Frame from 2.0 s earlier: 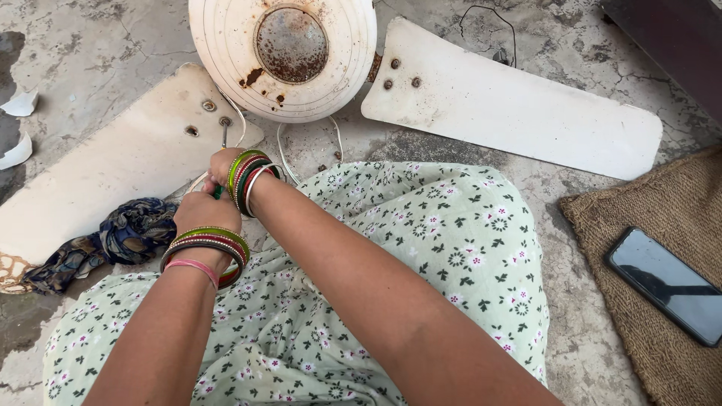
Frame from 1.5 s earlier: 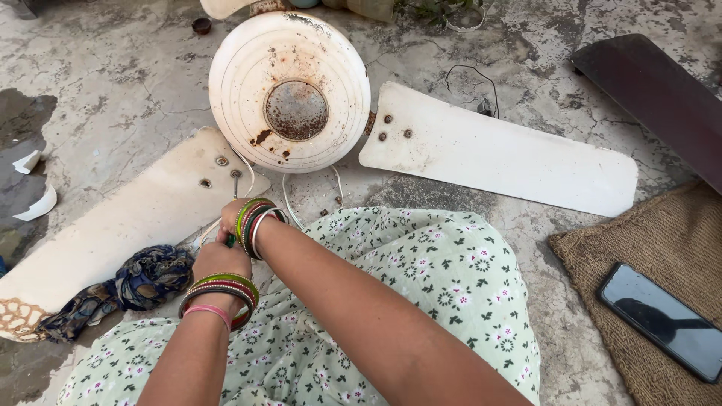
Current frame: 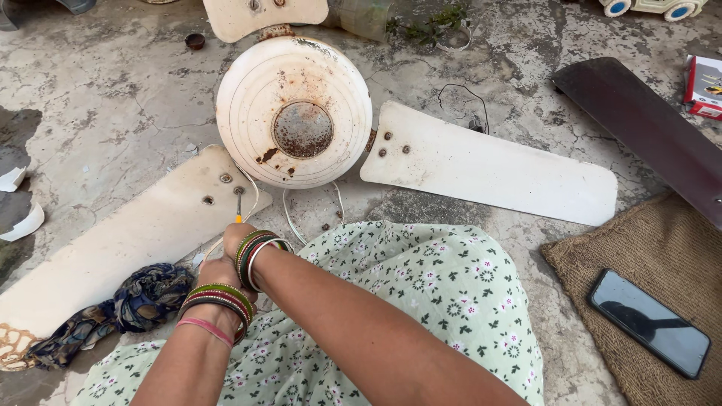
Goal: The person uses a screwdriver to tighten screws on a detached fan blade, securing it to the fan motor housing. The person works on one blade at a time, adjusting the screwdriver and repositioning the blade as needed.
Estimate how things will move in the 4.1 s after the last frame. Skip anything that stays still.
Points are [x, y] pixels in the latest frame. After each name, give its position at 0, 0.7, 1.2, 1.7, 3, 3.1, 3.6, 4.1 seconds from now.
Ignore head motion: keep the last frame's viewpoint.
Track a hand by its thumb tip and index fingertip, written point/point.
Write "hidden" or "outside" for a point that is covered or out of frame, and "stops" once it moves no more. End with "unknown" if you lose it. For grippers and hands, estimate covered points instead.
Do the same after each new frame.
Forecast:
left hand: [232, 246]/[241, 259] [228, 247]/[231, 253] [247, 245]/[236, 254] [221, 237]/[230, 251] [239, 254]/[239, 269] [239, 255]/[241, 270] [238, 253]/[242, 263] [239, 241]/[242, 256]
right hand: [228, 235]/[230, 242] [230, 227]/[217, 234] [237, 220]/[225, 237] [216, 213]/[210, 235] [230, 235]/[215, 237] [230, 235]/[216, 237] [228, 232]/[217, 235] [235, 227]/[217, 231]

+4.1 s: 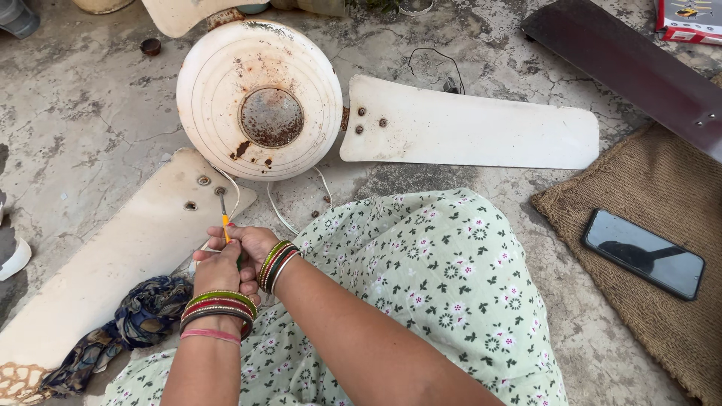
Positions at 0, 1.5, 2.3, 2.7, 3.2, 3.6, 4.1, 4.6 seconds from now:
green and yellow screwdriver: [227, 230] [218, 252] [227, 234] [222, 228] [226, 235] [226, 232] [232, 225] [231, 240]
left hand: [233, 241]/[239, 255] [215, 243]/[225, 252] [226, 251]/[212, 258] [221, 250]/[215, 262] [218, 246]/[229, 259] [229, 240]/[251, 251] [239, 233]/[261, 249] [234, 257]/[249, 272]
right hand: [231, 230]/[213, 237] [219, 233]/[217, 237] [212, 241]/[206, 261] [197, 253]/[196, 259] [203, 259]/[212, 261] [209, 264]/[223, 260] [214, 253]/[227, 257] [231, 247]/[225, 267]

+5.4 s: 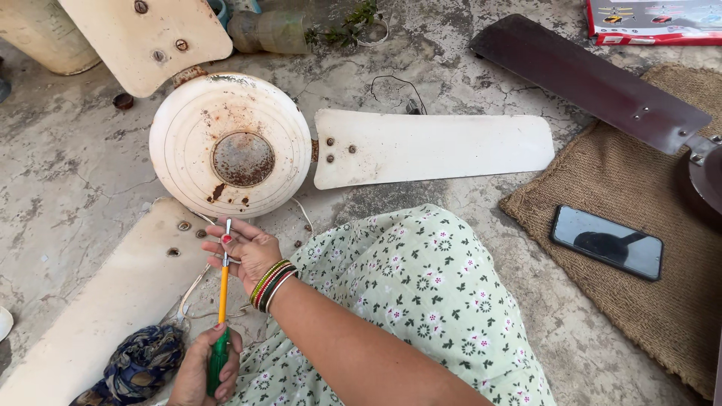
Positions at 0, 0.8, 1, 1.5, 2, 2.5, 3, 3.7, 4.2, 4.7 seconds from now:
green and yellow screwdriver: [222, 304] [217, 299] [217, 299] [216, 300] [200, 293] [197, 287] [203, 279] [198, 271] [196, 270] [209, 278]
left hand: [219, 320]/[237, 349] [215, 318]/[231, 342] [214, 319]/[230, 345] [212, 318]/[227, 344] [193, 313]/[212, 326] [201, 303]/[205, 297] [208, 287]/[220, 298] [192, 281]/[212, 285] [199, 272]/[221, 277] [208, 285]/[229, 292]
right hand: [225, 238]/[220, 221] [232, 218]/[223, 217] [236, 214]/[223, 218] [236, 213]/[221, 223] [236, 217]/[212, 234] [201, 288]/[196, 293] [210, 273]/[189, 296] [178, 287]/[184, 296] [174, 301]/[188, 305] [203, 277]/[206, 291]

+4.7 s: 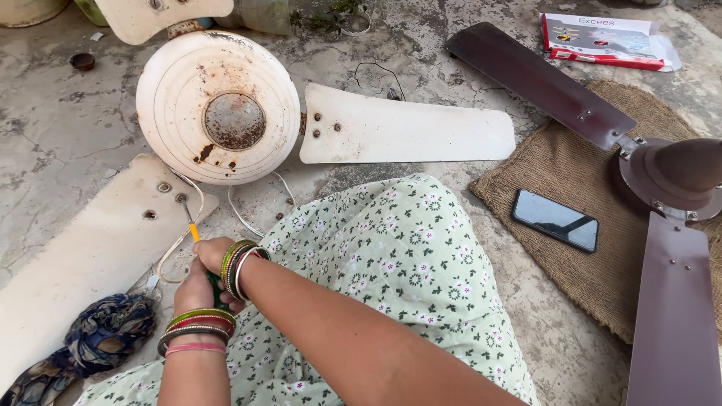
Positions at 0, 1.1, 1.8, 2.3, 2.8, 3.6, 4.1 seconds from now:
green and yellow screwdriver: [201, 248] [183, 247] [194, 241] [191, 243] [188, 238] [210, 256] [199, 255]
left hand: [203, 252]/[223, 261] [184, 266]/[181, 277] [197, 260]/[182, 261] [182, 263]/[177, 274] [169, 259]/[180, 270] [211, 273]/[216, 294] [189, 276]/[195, 295]
right hand: [193, 248]/[194, 263] [159, 265]/[159, 271] [180, 253]/[173, 266] [182, 251]/[173, 261] [170, 249]/[174, 262] [227, 200]/[216, 193] [247, 176]/[234, 182]

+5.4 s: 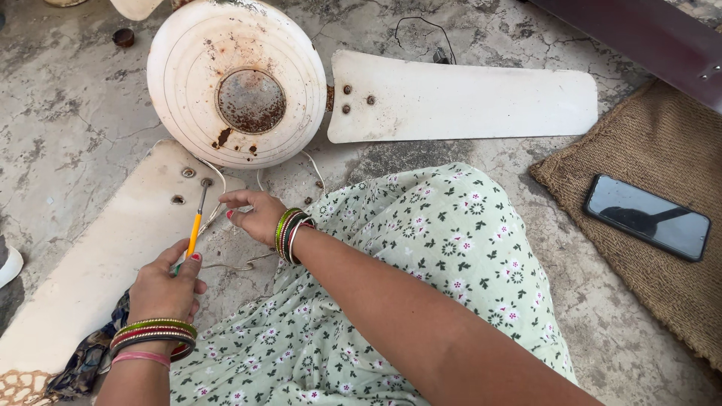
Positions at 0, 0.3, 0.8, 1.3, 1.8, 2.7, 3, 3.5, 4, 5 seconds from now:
green and yellow screwdriver: [194, 237] [199, 236] [209, 230] [211, 227] [213, 227] [210, 234] [207, 224] [223, 229] [215, 231] [210, 227]
left hand: [199, 260]/[189, 243] [204, 256]/[195, 241] [223, 244]/[230, 252] [227, 242]/[234, 248] [229, 242]/[234, 247] [222, 242]/[225, 255] [215, 233]/[220, 240] [222, 233]/[232, 240] [233, 247]/[236, 245] [215, 240]/[218, 259]
right hand: [229, 217]/[221, 200] [225, 220]/[220, 204] [209, 232]/[198, 241] [211, 231]/[199, 237] [213, 233]/[202, 239] [201, 159]/[189, 142] [209, 218]/[212, 237] [212, 221]/[205, 234] [212, 220]/[200, 230] [211, 219]/[195, 233]

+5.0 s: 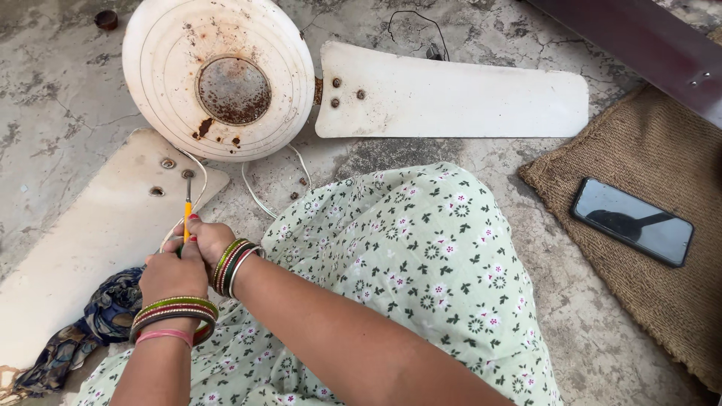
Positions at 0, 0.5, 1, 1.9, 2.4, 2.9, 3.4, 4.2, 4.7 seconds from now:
green and yellow screwdriver: [187, 223] [182, 221] [188, 234] [190, 242] [185, 237] [188, 224] [186, 223] [179, 221] [179, 223]
left hand: [191, 238]/[194, 257] [176, 236]/[194, 252] [182, 251]/[191, 264] [178, 251]/[198, 260] [177, 237]/[198, 244] [197, 250]/[184, 249] [197, 245]/[187, 249] [168, 217]/[185, 236] [177, 231]/[185, 238]
right hand: [190, 214]/[172, 229] [181, 217]/[171, 243] [181, 227]/[175, 250] [170, 232]/[190, 247] [184, 215]/[168, 229] [188, 217]/[178, 225] [184, 214]/[176, 222] [170, 208]/[164, 226] [163, 209]/[159, 229]

